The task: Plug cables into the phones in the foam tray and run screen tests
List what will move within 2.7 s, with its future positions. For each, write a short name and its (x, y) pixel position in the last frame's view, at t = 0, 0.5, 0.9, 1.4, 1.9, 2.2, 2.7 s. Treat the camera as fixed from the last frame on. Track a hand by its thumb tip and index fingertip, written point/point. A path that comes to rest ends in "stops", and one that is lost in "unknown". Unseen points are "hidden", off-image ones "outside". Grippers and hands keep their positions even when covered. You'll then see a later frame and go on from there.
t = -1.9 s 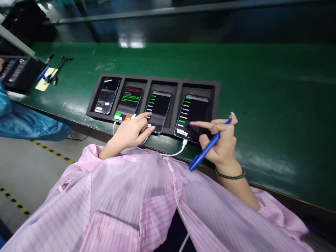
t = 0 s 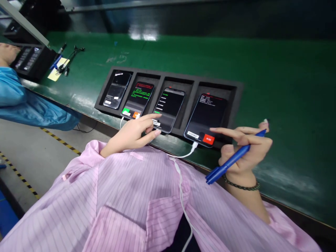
blue pen: (235, 157) (247, 162) (194, 141) (146, 123) (144, 124) (158, 123) outside
white charging cable: hidden (109, 112) (105, 116) (111, 117) (114, 117) (114, 117) (104, 114)
left hand: (158, 132)/(147, 137) (131, 118)/(124, 126) (123, 121)/(117, 129) (126, 122)/(121, 129) (127, 124)/(122, 130) (127, 124)/(122, 130) (115, 120)/(113, 128)
right hand: (220, 144)/(234, 151) (226, 149)/(234, 152) unknown

